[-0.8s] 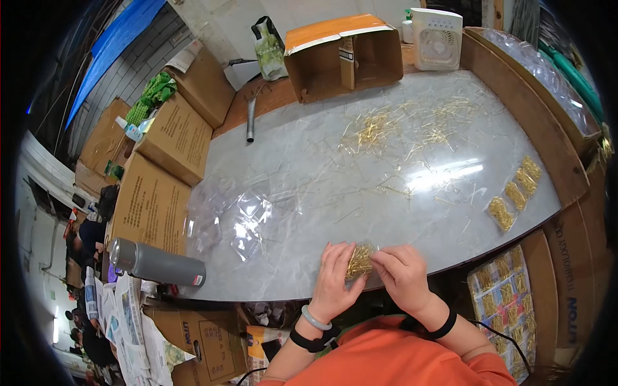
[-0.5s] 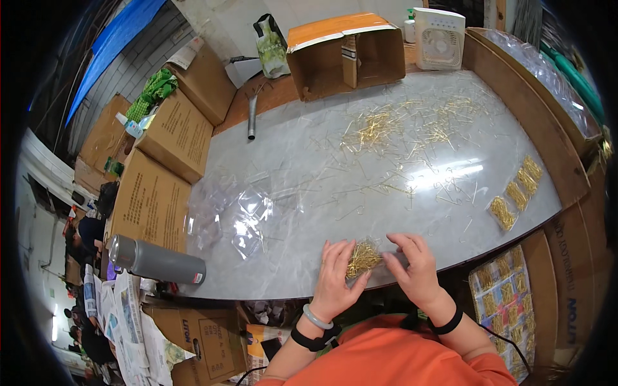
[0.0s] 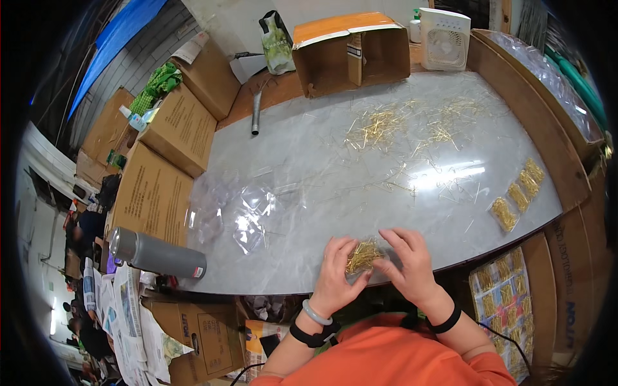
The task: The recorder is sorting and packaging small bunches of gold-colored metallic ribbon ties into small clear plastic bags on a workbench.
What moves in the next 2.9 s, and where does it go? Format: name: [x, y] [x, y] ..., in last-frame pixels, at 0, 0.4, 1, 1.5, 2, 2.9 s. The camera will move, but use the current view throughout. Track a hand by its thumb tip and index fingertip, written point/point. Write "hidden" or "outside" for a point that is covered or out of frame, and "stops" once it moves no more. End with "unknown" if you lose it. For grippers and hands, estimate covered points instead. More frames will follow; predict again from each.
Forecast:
small clear bag of gold ties: [363, 257] [360, 261] [358, 260] [360, 260] [361, 259] [374, 246]
left hand: [367, 272]/[356, 241] [368, 274]/[348, 235] [350, 273]/[334, 243] [344, 263]/[339, 260] [345, 264]/[345, 258] [374, 267]/[360, 230]
right hand: [376, 258]/[380, 240] [360, 265]/[364, 240] [356, 276]/[361, 242] [359, 279]/[360, 245] [359, 275]/[357, 241] [393, 265]/[396, 232]

